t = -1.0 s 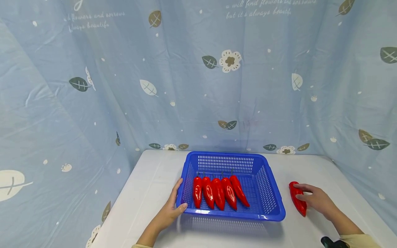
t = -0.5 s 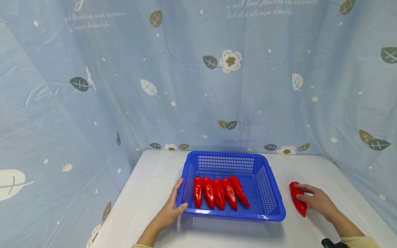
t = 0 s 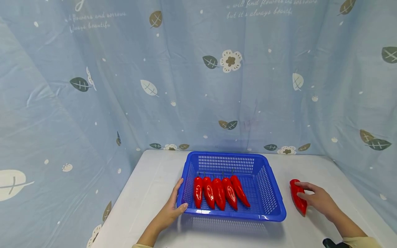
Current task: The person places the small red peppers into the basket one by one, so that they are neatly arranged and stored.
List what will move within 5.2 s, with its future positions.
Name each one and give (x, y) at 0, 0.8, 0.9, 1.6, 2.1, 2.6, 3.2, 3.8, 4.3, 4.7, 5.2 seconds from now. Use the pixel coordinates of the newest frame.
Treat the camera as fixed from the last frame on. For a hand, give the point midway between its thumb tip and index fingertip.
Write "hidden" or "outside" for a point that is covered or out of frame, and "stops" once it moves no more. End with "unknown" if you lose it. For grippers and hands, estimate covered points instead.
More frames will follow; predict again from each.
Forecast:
small red pepper: (298, 196) (296, 195) (296, 195) (294, 191) (289, 187) (284, 183) (274, 179) (264, 177) (258, 174) (255, 173) (253, 175)
right hand: (298, 191) (296, 190) (296, 190) (293, 185) (290, 181) (283, 177) (272, 172) (262, 171) (255, 168) (253, 167) (250, 168)

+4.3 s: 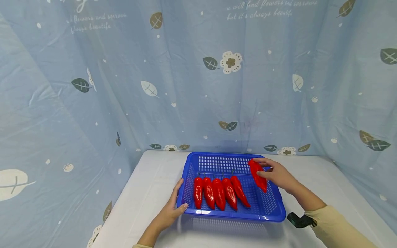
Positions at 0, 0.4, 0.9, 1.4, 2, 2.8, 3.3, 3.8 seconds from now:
small red pepper: (258, 175) (255, 174) (253, 175) (250, 177) (248, 183) (246, 190) stops
right hand: (255, 169) (253, 168) (250, 168) (247, 171) (245, 177) (244, 184) (245, 185) (246, 182)

